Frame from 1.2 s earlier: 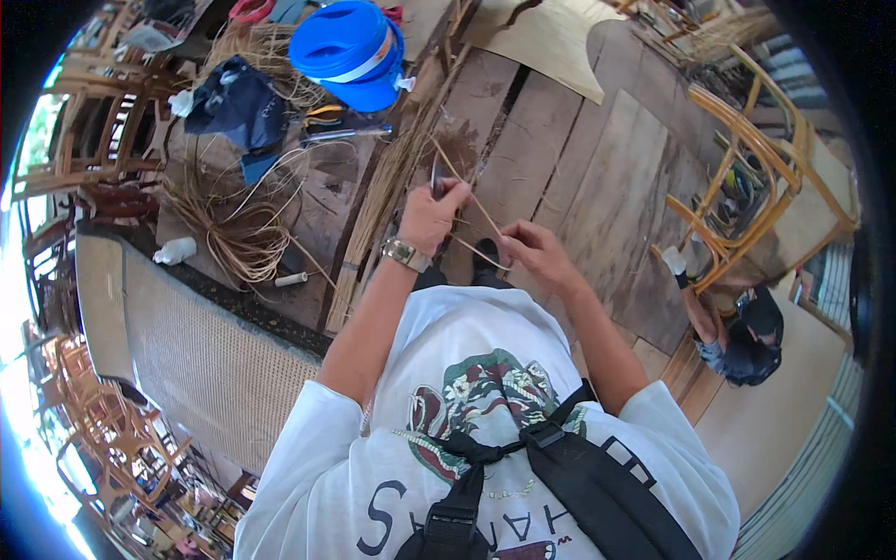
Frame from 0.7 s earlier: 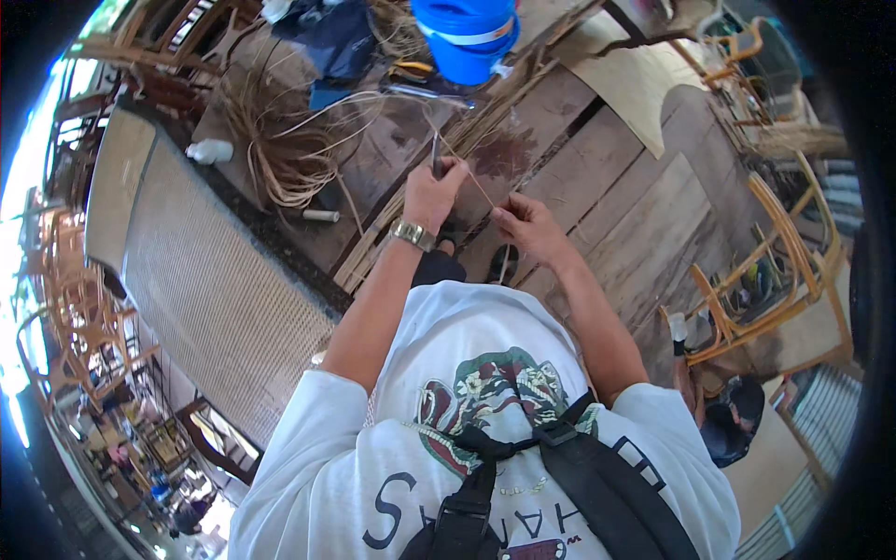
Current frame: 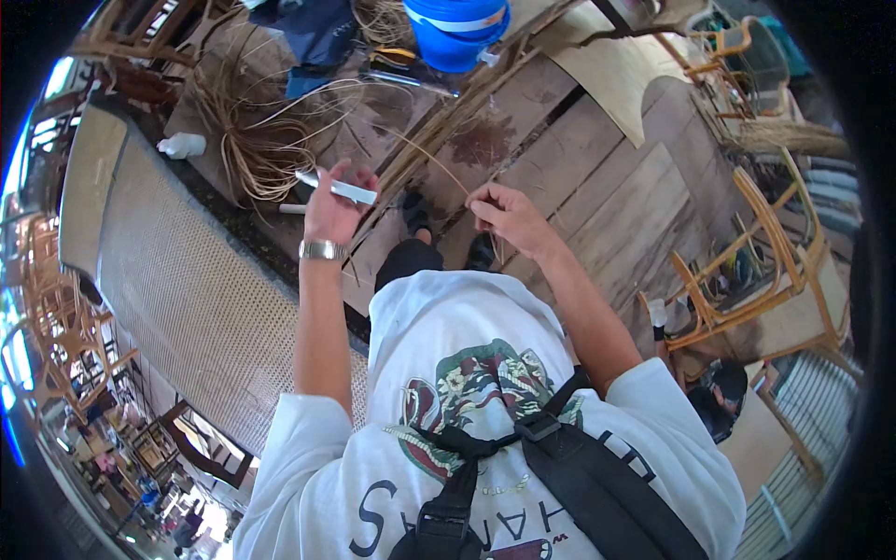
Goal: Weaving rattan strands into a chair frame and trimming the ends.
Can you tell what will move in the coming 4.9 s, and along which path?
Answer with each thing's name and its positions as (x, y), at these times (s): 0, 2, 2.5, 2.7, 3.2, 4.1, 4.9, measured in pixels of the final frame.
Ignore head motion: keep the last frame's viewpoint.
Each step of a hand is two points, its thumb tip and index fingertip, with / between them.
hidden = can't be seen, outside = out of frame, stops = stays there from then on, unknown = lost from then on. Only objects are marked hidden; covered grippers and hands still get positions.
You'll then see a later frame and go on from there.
thin rattan strand: (451, 174) (516, 213) (516, 163) (502, 164) (490, 183) (460, 178) (442, 174)
small steel knife: (339, 189) (493, 196) (475, 184) (455, 148) (459, 150) (417, 150) (407, 139)
left hand: (321, 171)/(349, 164) (505, 207)/(503, 217) (502, 208)/(503, 215) (465, 159)/(477, 171) (485, 164)/(479, 170) (446, 161)/(439, 171) (432, 154)/(427, 161)
right hand: (475, 208)/(470, 209) (557, 169)/(552, 172) (519, 178)/(513, 176) (508, 186)/(506, 185) (487, 186)/(485, 186) (468, 176)/(467, 178) (460, 184)/(451, 178)

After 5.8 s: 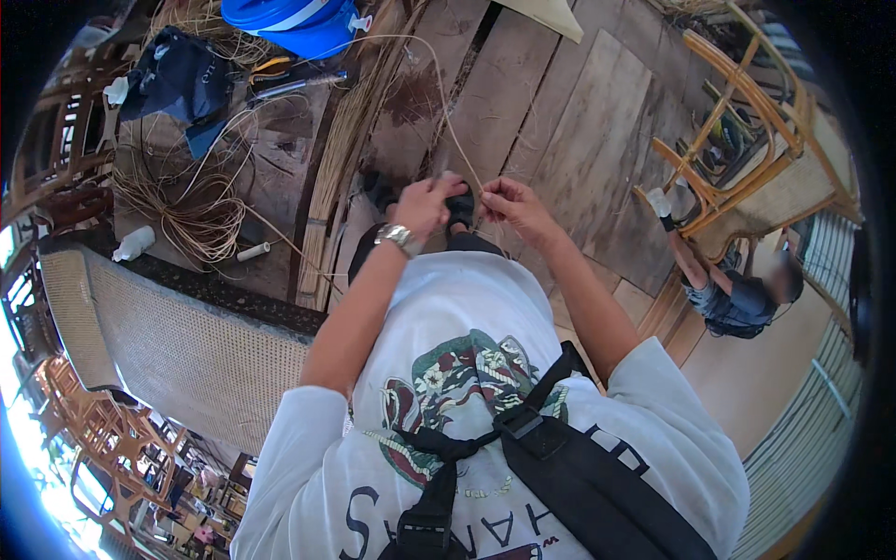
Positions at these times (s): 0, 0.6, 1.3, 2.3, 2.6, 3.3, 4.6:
thin rattan strand: (448, 119) (443, 185) (371, 179) (323, 176) (239, 162) (307, 132) (287, 149)
small steel knife: (268, 182) (406, 185) hidden (279, 161) (98, 182) (267, 194) (220, 150)
left hand: (450, 175)/(459, 183) (420, 193)/(419, 201) (187, 188)/(184, 190) (296, 160)/(305, 162) (113, 175)/(119, 184) (287, 187)/(292, 179) (241, 135)/(244, 136)
right hand: (486, 195)/(482, 195) (468, 177)/(471, 174) (548, 209)/(550, 211) (352, 191)/(356, 197) (352, 175)/(356, 180) (348, 155)/(355, 158) (328, 159)/(336, 159)

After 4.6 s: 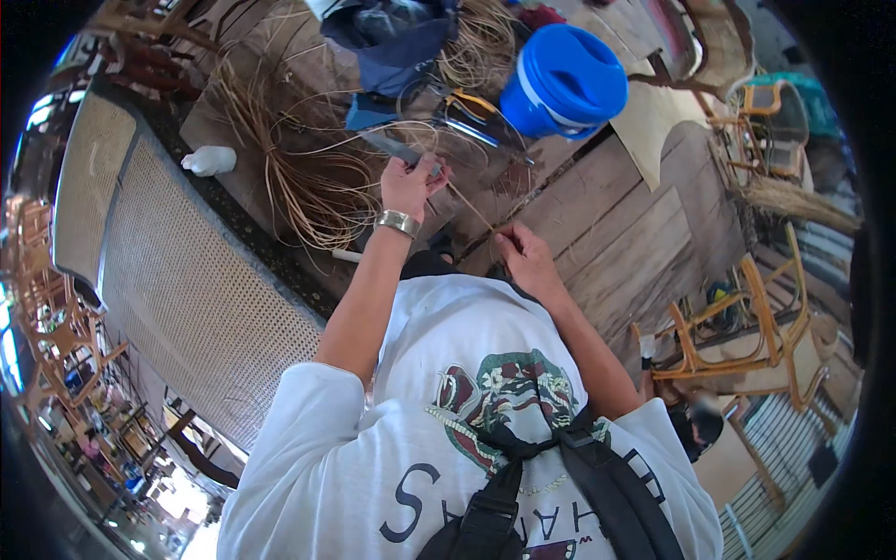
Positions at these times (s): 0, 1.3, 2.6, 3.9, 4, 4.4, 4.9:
thin rattan strand: (468, 203) (420, 143) (427, 168) (422, 164) (423, 166) (435, 176) (511, 267)
small steel knife: (398, 150) (313, 168) (393, 144) (431, 188) (436, 190) stops
left hand: (429, 154)/(428, 156) (331, 180)/(340, 175) (417, 150)/(408, 146) (427, 196)/(424, 195) stops
right hand: (502, 240)/(502, 239) (455, 175)/(456, 185) (456, 205)/(457, 200) (469, 214)/(470, 215) (469, 213)/(472, 215) (475, 218)/(480, 220) (574, 360)/(579, 358)

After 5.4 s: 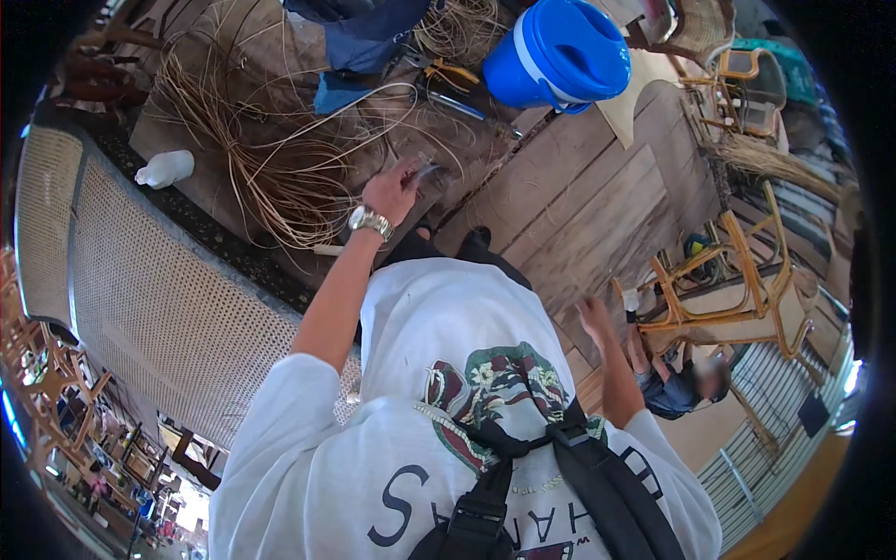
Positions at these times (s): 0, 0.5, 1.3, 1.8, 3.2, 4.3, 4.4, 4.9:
thin rattan strand: (499, 225) (499, 208) (520, 261) (496, 302) (454, 387) (491, 407) (494, 405) (481, 426)
small steel knife: (420, 174) (425, 218) (402, 300) (387, 377) hidden (495, 426) (489, 423) (478, 447)
left hand: (419, 176)/(415, 162) (434, 219)/(412, 232) (434, 283)/(435, 284) (396, 361)/(398, 356) (464, 442)/(459, 441) (485, 426)/(484, 416) (483, 421)/(484, 413) (466, 446)/(471, 440)
right hand: (579, 304)/(581, 309) (537, 232)/(534, 230) (616, 234)/(611, 235) (605, 240)/(600, 237) (466, 378)/(473, 376) (403, 463)/(371, 456) (403, 458)/(371, 453) (393, 461)/(375, 455)

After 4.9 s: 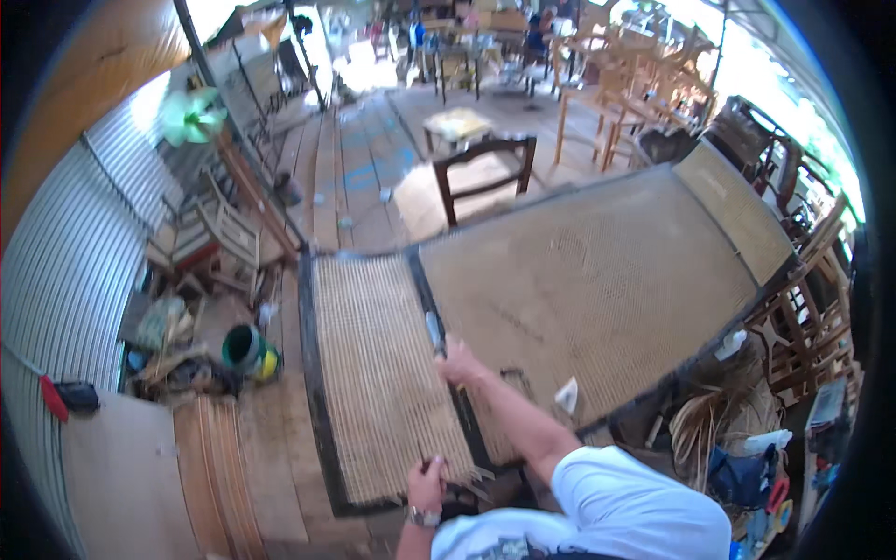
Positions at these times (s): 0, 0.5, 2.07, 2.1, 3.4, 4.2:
thin rattan strand: (469, 487) (482, 517) (452, 484) (456, 484) (540, 491) (414, 554)
yellow-handled cutting pliers: (448, 357) (511, 504) (463, 357) stops
small white cloth: (567, 396) (567, 396) (570, 389) (569, 390) (502, 523) outside
left hand: (438, 457)/(443, 465) (461, 491)/(463, 491) (437, 482)/(431, 483) (438, 481)/(432, 482) (449, 505)/(443, 507) (396, 545)/(388, 545)
right hand: (437, 354)/(447, 338) (506, 515)/(492, 503) (534, 407)/(551, 388) (551, 401)/(568, 384) (506, 505)/(499, 509) outside/(488, 557)

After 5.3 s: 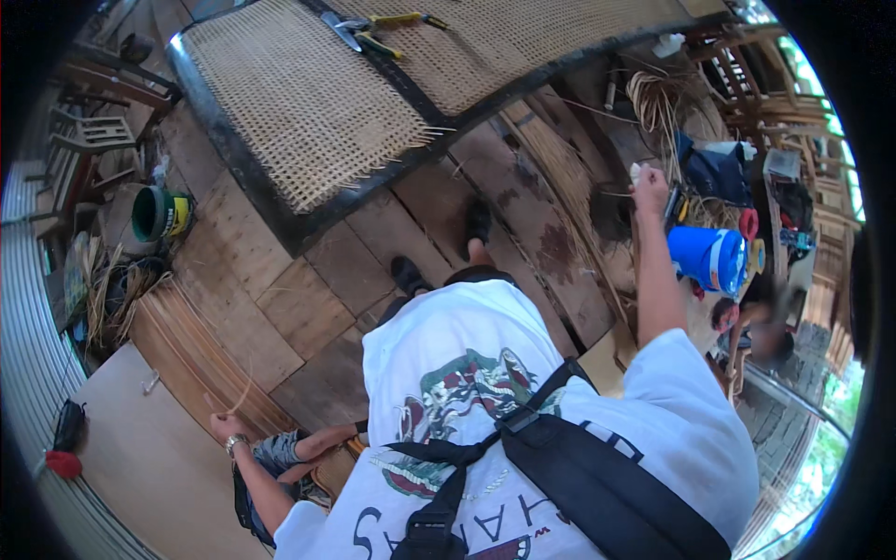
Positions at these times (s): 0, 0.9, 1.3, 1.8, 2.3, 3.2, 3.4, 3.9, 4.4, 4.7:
thin rattan strand: (244, 392) (458, 213) (553, 208) (415, 157) (310, 233) (464, 168) (469, 133) (499, 169) (405, 162) (397, 162)
small steel knife: hidden (436, 241) (465, 236) (397, 169) hidden hidden hidden (380, 156) (351, 157) (375, 169)
small white cloth: (637, 174) (480, 220) (523, 141) (417, 133) (420, 34) stops
left hand: (227, 413)/(223, 412) (456, 243)/(461, 245) (475, 247)/(478, 260) (413, 175)/(407, 190) (359, 249)/(357, 251) (457, 137)/(452, 132) (456, 128)/(450, 116) (372, 161)/(377, 169) (345, 157)/(335, 171) (368, 169)/(358, 177)
right hand: (640, 164)/(637, 170) (489, 191)/(479, 211) (537, 124)/(534, 139) (418, 121)/(411, 129) (432, 72)/(439, 69) (454, 102)/(437, 97) (429, 73)/(420, 73) (646, 200)/(650, 201) (421, 161)/(419, 163) (417, 155)/(417, 159)

